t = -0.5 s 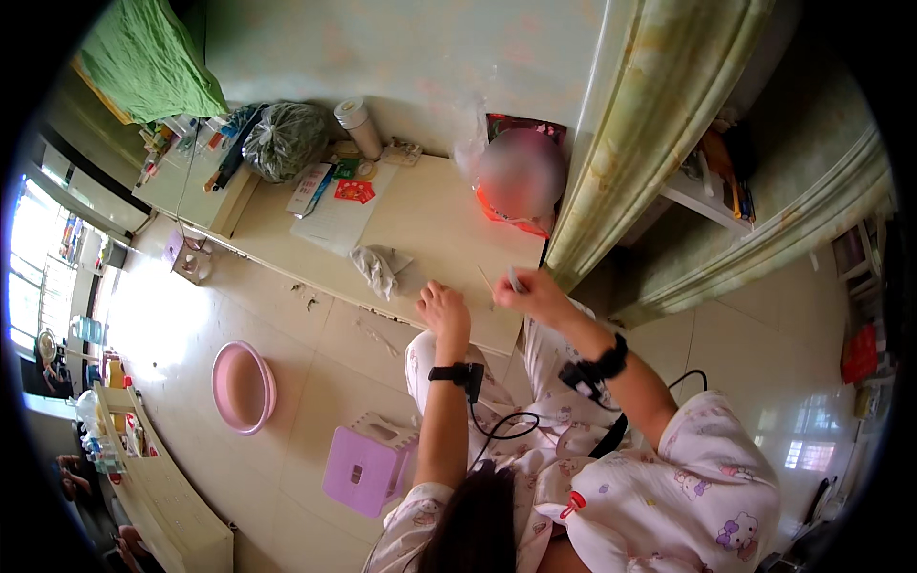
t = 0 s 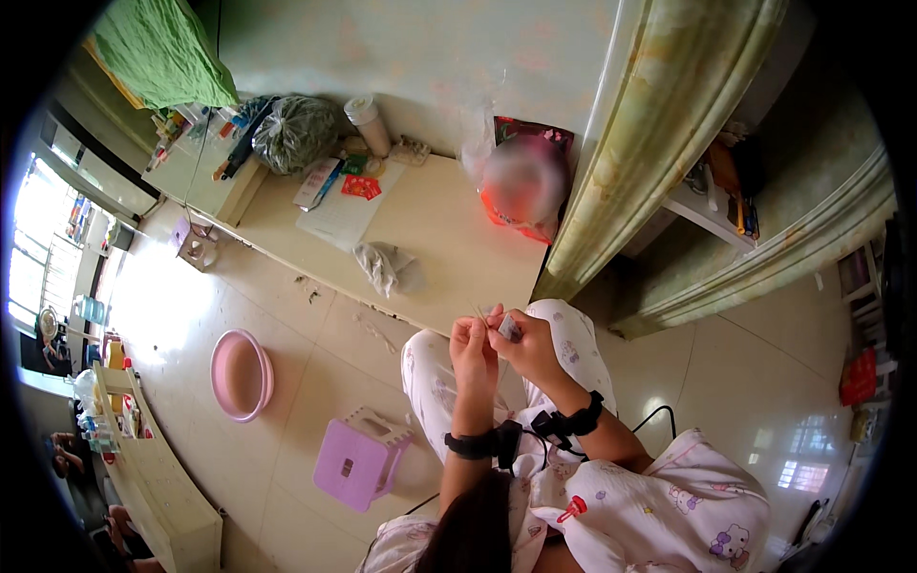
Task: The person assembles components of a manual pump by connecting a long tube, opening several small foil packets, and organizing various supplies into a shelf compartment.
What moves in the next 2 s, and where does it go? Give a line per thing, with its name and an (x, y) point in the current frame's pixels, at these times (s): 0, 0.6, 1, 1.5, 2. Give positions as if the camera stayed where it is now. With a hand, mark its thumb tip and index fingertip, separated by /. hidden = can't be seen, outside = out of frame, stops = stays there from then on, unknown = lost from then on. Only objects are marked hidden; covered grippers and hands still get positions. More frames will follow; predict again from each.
small silver foil packet: (509, 328) (471, 282) stops
red packet: (361, 186) (361, 186) (361, 186) (356, 188) (317, 253)
thin small stick: (483, 315) (431, 286) hidden hidden hidden
left hand: (474, 321)/(478, 316) (426, 296)/(428, 291) (426, 293)/(426, 284) (434, 299)/(435, 290) (421, 304)/(422, 300)
right hand: (492, 334)/(494, 323) (473, 295)/(475, 292) (431, 248)/(435, 230) (371, 199)/(373, 179) (350, 260)/(353, 258)

